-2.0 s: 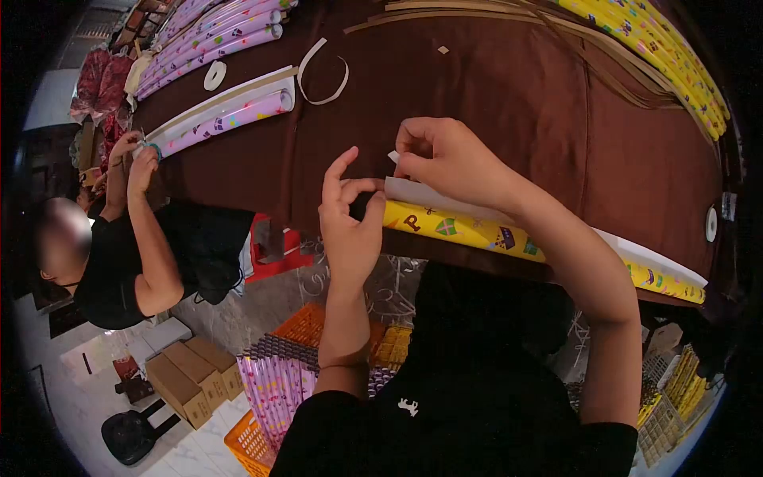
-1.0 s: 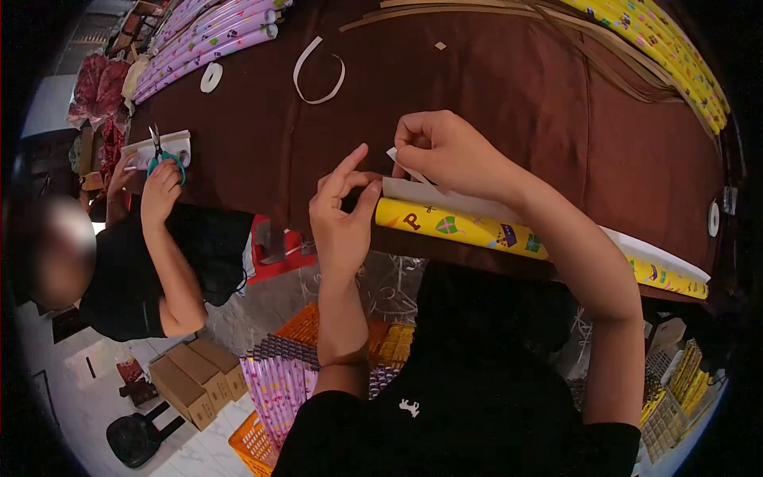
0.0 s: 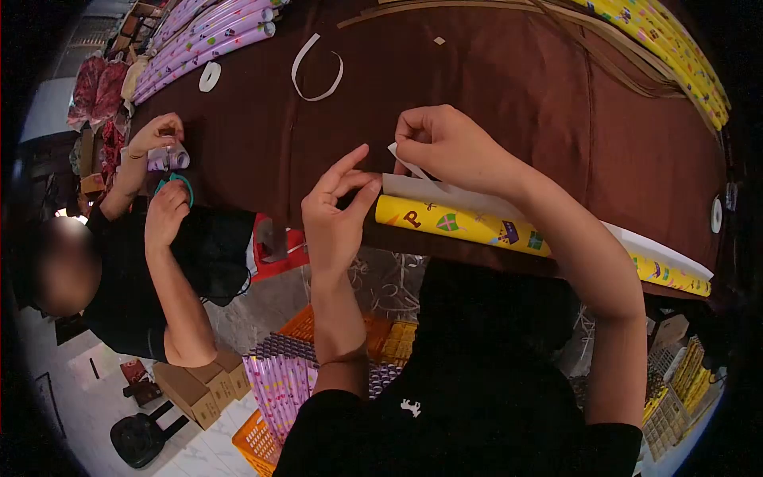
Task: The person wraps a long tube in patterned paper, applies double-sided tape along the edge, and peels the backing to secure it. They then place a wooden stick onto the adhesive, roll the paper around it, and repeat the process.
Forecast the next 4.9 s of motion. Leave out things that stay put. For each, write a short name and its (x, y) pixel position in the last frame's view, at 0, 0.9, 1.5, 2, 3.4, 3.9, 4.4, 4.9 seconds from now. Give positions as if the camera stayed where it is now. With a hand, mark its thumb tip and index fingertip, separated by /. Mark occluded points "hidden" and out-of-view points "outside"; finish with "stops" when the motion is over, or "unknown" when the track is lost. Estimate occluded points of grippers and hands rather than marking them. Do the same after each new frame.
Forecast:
yellow patterned wrapping paper roll: (517, 234) (564, 242) (632, 274) (649, 279) (643, 273) (580, 246) (619, 268) (634, 281)
white tape backing strip: (411, 167) (477, 152) (715, 212) hidden hidden hidden hidden hidden
left hand: (375, 182)/(364, 150) (519, 247)/(522, 223) (551, 255)/(563, 233) (550, 252)/(559, 229) (548, 256)/(555, 234) (554, 263)/(561, 235) (558, 266)/(564, 235) (561, 265)/(566, 234)
right hand: (397, 151)/(405, 161) (423, 94)/(430, 102) unknown

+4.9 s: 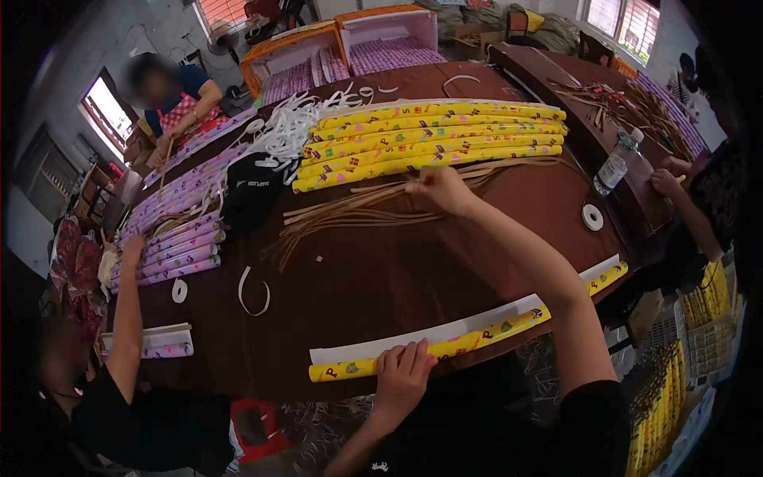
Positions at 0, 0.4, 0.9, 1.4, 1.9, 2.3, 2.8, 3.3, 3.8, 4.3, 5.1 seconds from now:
yellow patterned wrapping paper roll: (475, 339) (477, 339) (467, 339) (460, 340) (454, 344) (437, 370) stops
thin flat brown stick: (399, 191) (417, 337) (430, 372) (395, 371) (347, 311) (361, 352) (365, 350) (374, 354) (375, 349) stops
left hand: (434, 360)/(424, 341) (444, 375)/(427, 337) (422, 358)/(421, 330) (431, 361)/(420, 331) (453, 378)/(418, 342) (321, 375)/(316, 364) (293, 368)/(291, 357) (308, 364)/(305, 359) stops
right hand: (413, 189)/(429, 190) (447, 311)/(436, 305) (566, 401)/(560, 391) (369, 390)/(347, 370) (358, 314)/(362, 331) (369, 350)/(379, 358) (373, 351)/(384, 359) (386, 359)/(387, 356) (379, 352)/(379, 347) stops

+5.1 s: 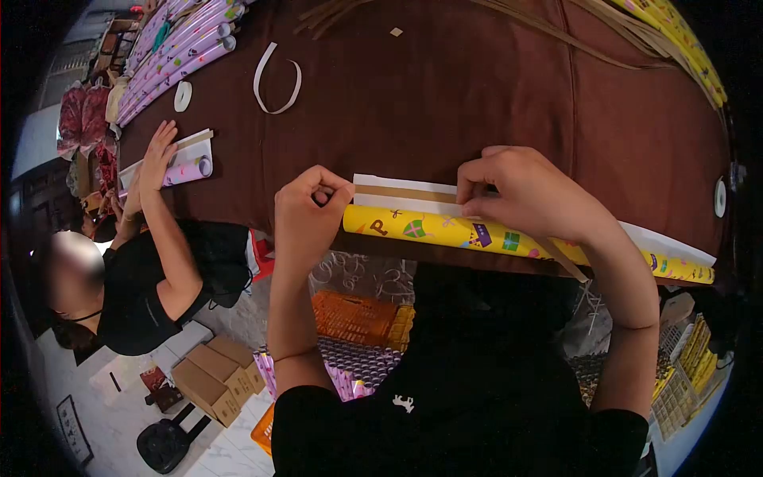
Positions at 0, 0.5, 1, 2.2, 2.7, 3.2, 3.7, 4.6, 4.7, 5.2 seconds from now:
yellow patterned wrapping paper roll: (510, 242) (510, 242) (510, 242) (510, 242) (510, 242) (516, 249) (610, 238) (612, 232) (607, 233) (581, 239)
thin flat brown stick: (460, 199) (461, 200) (458, 199) (474, 205) (472, 204) (479, 206) (459, 222) (536, 245) (536, 248) (604, 268)
left hand: (346, 189)/(344, 188) (345, 190)/(341, 189) (343, 189)/(338, 189) (346, 189)/(338, 191) (384, 210)/(386, 194) (445, 228)/(442, 205) (479, 215)/(469, 191) (538, 165)/(533, 143) (531, 163)/(526, 141) (444, 219)/(442, 195)
right hand: (471, 208)/(470, 200) (472, 209)/(470, 201) (466, 206)/(466, 198) (467, 204)/(467, 202) (463, 211)/(463, 203) (463, 211)/(469, 195) (456, 222)/(452, 188) (550, 269)/(544, 230) (561, 278)/(556, 240) (664, 315)/(657, 317)

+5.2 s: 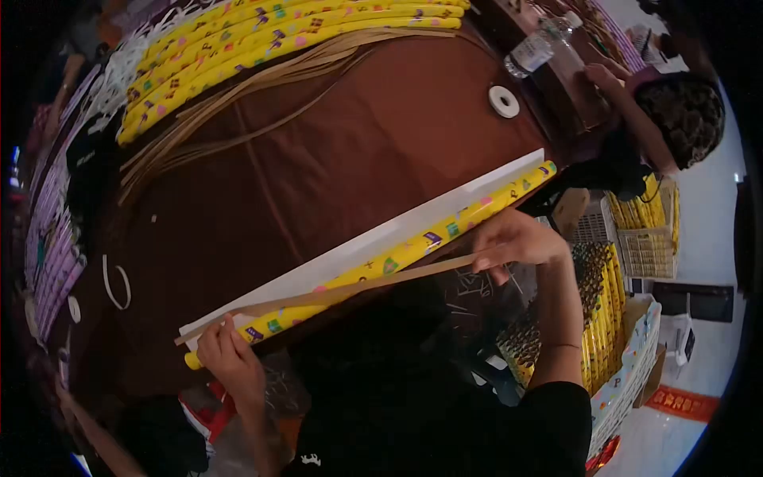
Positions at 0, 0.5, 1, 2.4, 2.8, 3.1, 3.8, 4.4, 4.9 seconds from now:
yellow patterned wrapping paper roll: (384, 261) (378, 267) (383, 265) (395, 258) (412, 247) (411, 247) (427, 241) (423, 243) (397, 257)
thin flat brown stick: (364, 286) (359, 250) (366, 243) (360, 246) (407, 223) (407, 223) (418, 218) (412, 219) (384, 235)
left hand: (232, 332)/(226, 316) (233, 333)/(226, 316) (232, 334)/(225, 317) (387, 273)/(382, 246) (390, 276)/(385, 246) (385, 278)/(382, 247) stops
right hand: (475, 265)/(474, 270) (478, 191)/(486, 194) (470, 191)/(484, 189) (469, 188)/(482, 187) (471, 192)/(482, 190) (485, 190)/(498, 187) (537, 159)/(542, 161) (532, 159)/(543, 149) (502, 165)/(501, 144)

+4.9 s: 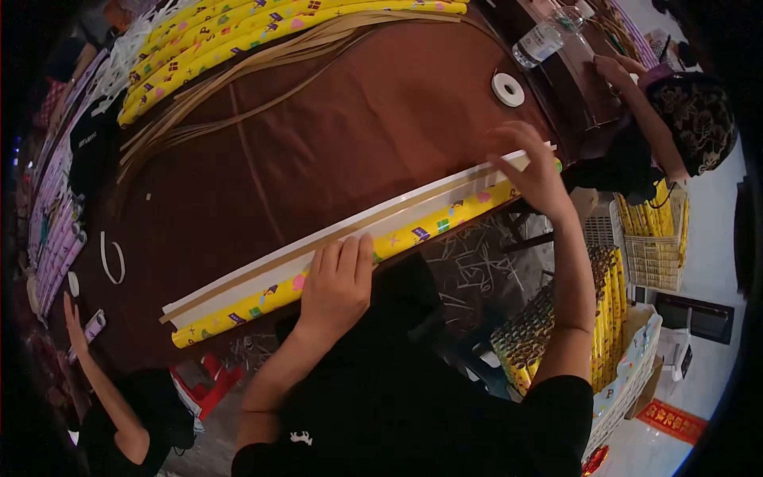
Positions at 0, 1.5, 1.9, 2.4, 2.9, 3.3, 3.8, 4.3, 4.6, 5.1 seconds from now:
yellow patterned wrapping paper roll: (381, 244) (364, 240) (364, 244) (353, 250) (353, 246) (380, 236) (386, 236) (374, 227) (367, 231) hidden
thin flat brown stick: (367, 221) (336, 235) (342, 235) hidden hidden hidden hidden hidden hidden hidden
left hand: (364, 264)/(364, 238) (352, 262)/(356, 237) (352, 263)/(354, 242) (346, 270)/(337, 228) (327, 284)/(324, 237) (296, 288)/(314, 243) (292, 286)/(312, 242) (285, 273)/(308, 226) (302, 272)/(305, 229) unknown
right hand: (500, 154)/(498, 132) (404, 203)/(403, 196) (406, 229)/(383, 211) (403, 233)/(384, 227) (362, 277)/(334, 252) (457, 244)/(465, 224) (538, 177)/(530, 183) (527, 161)/(521, 171) (528, 166)/(526, 174) (495, 185)/(533, 159)

